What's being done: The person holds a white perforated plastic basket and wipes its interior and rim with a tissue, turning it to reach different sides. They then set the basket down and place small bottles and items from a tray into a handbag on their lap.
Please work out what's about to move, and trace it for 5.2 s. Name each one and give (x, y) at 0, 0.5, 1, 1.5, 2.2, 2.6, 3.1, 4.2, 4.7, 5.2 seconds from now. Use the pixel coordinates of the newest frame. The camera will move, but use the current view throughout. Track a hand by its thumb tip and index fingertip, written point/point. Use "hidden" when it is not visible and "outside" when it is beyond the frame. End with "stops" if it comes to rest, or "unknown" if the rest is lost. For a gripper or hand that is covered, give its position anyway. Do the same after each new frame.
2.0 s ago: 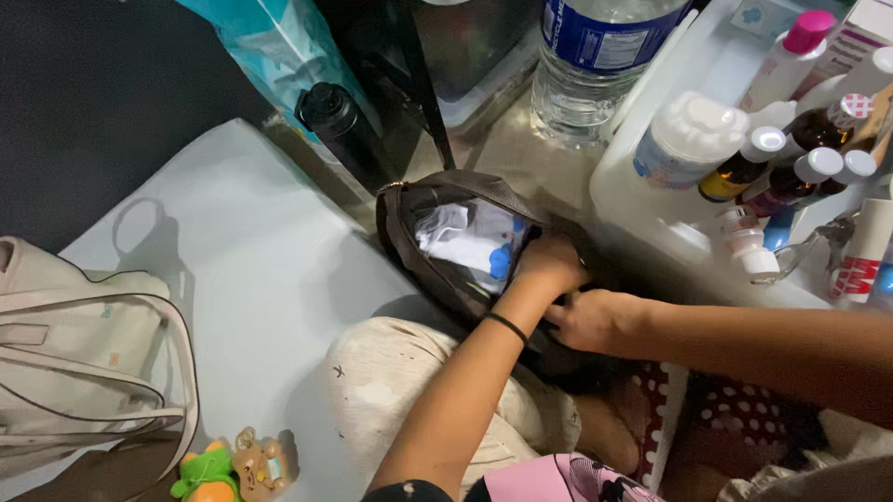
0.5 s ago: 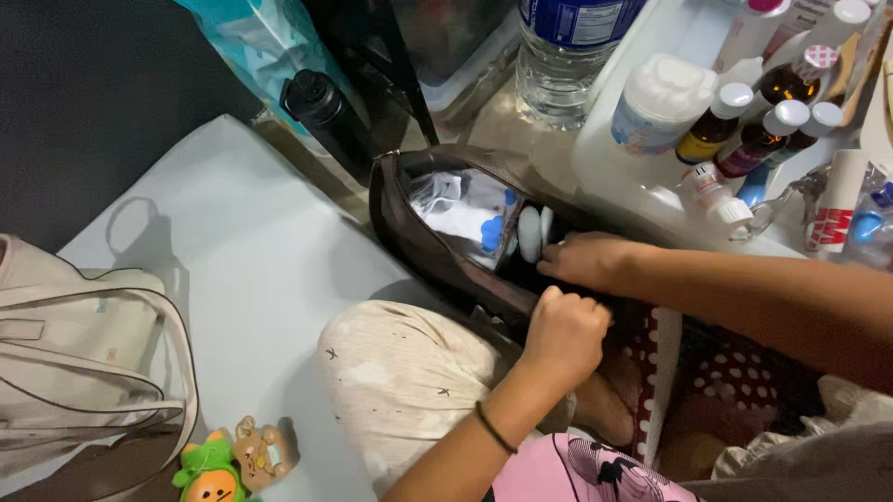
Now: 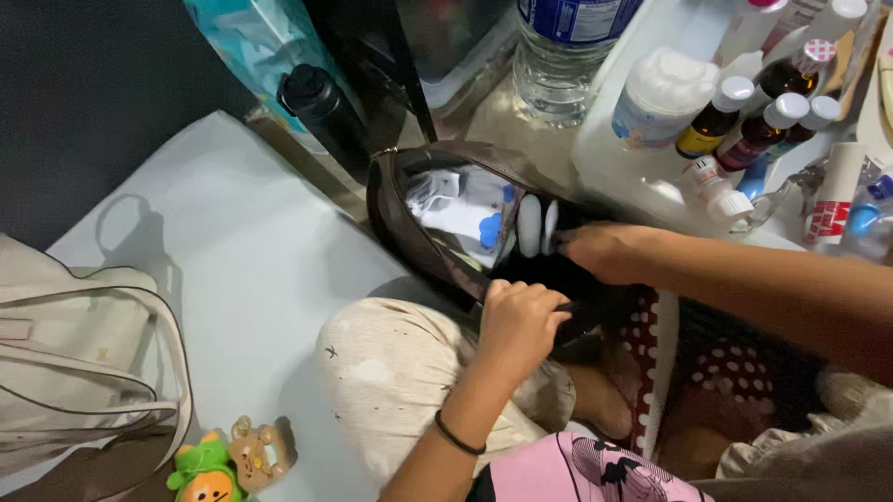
dark brown handbag: (491, 248) (496, 261) (501, 262) (507, 252) (504, 250) (505, 264) (509, 253) (509, 253) (509, 245) (506, 243)
white plastic jar with paw-shaped lid: (663, 98) (663, 98) (661, 121) (561, 227) (561, 287) (561, 305) (572, 282) (572, 282) (572, 282) hidden
white and pink carton: (795, 17) (795, 17) (795, 17) (795, 17) (795, 17) (795, 17) (795, 17) outside (561, 201) (554, 269)
left hand: (568, 314)/(563, 308) (561, 332)/(567, 311) (569, 261)/(561, 224) (551, 334)/(554, 316) (550, 325)/(560, 328) (561, 325)/(550, 316) (610, 207)/(609, 195) (583, 213)/(581, 207) (535, 314)/(518, 303) (532, 324)/(525, 320)
right hand: (593, 270)/(582, 266) (587, 280)/(570, 275) (650, 148)/(628, 46) (599, 230)/(539, 195) (560, 315)/(557, 306) (581, 308)/(558, 300) unknown

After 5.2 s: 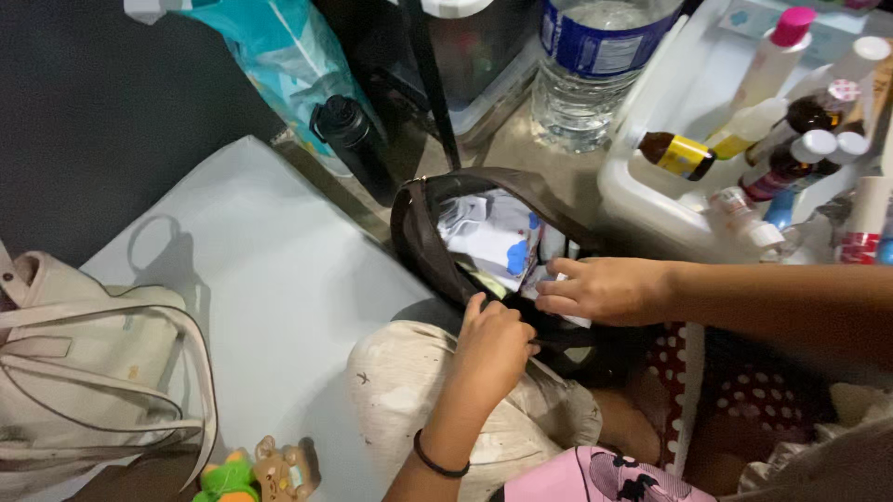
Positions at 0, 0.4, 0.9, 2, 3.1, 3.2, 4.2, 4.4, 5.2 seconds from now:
dark brown handbag: (509, 268) (510, 272) (514, 273) (530, 272) (518, 268) (518, 266) (514, 260) (511, 263) (508, 254)
white and pink carton: (555, 293) (558, 301) (554, 294) (596, 265) stops
light blue box with cartoon tooth card: (774, 20) (774, 20) (774, 20) (809, 16) hidden hidden (556, 318) (556, 321) (574, 315)
left hand: (536, 346)/(529, 342) (538, 351)/(528, 356) (507, 267)/(500, 247) (637, 188)/(629, 150) (545, 345)/(540, 319) (543, 349)/(543, 325) (539, 362)/(553, 355) (538, 355)/(556, 345) (535, 350)/(551, 339)
right hand: (576, 310)/(544, 298) (551, 293)/(520, 286) (569, 295)/(541, 290) outside (721, 40)/(721, 12) (692, 69)/(687, 44) (516, 298)/(520, 286) (530, 314)/(518, 289) (536, 308)/(540, 306)

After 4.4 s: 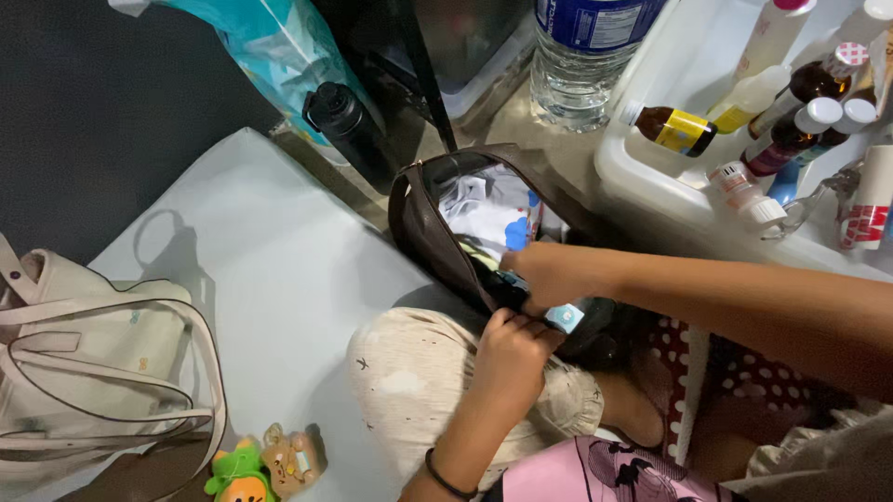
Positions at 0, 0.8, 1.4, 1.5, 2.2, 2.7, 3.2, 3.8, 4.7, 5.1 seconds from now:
dark brown handbag: (509, 254) (505, 245) (519, 256) (519, 256) (530, 256) (521, 243) (529, 264) (519, 247) (525, 242) (523, 239)
light blue box with cartoon tooth card: (558, 312) (576, 310) (606, 307) stops
white bottle with pink cap: (770, 36) (770, 36) (770, 36) (770, 36) (568, 177) (544, 286) (567, 296) stops
clear bottle with white cap: (854, 28) (854, 28) (854, 28) (854, 28) (854, 28) (854, 28) (854, 28) (819, 16) (520, 274) (521, 277)
left hand: (540, 348)/(559, 337) (537, 344)/(553, 332) (585, 215)/(585, 189) (606, 191)/(607, 162) (545, 345)/(540, 316) (535, 342)/(541, 335) (532, 330)/(549, 297) (544, 271)/(545, 250) (505, 321)/(530, 313) (511, 317)/(528, 313)
right hand: (532, 303)/(519, 278) (538, 296)/(542, 293) (671, 51)/(642, 27) outside (591, 153)/(581, 155) (565, 305)/(559, 303) (672, 138)/(629, 129) (808, 29)/(792, 3) (539, 287)/(533, 276) (535, 287)/(533, 283)

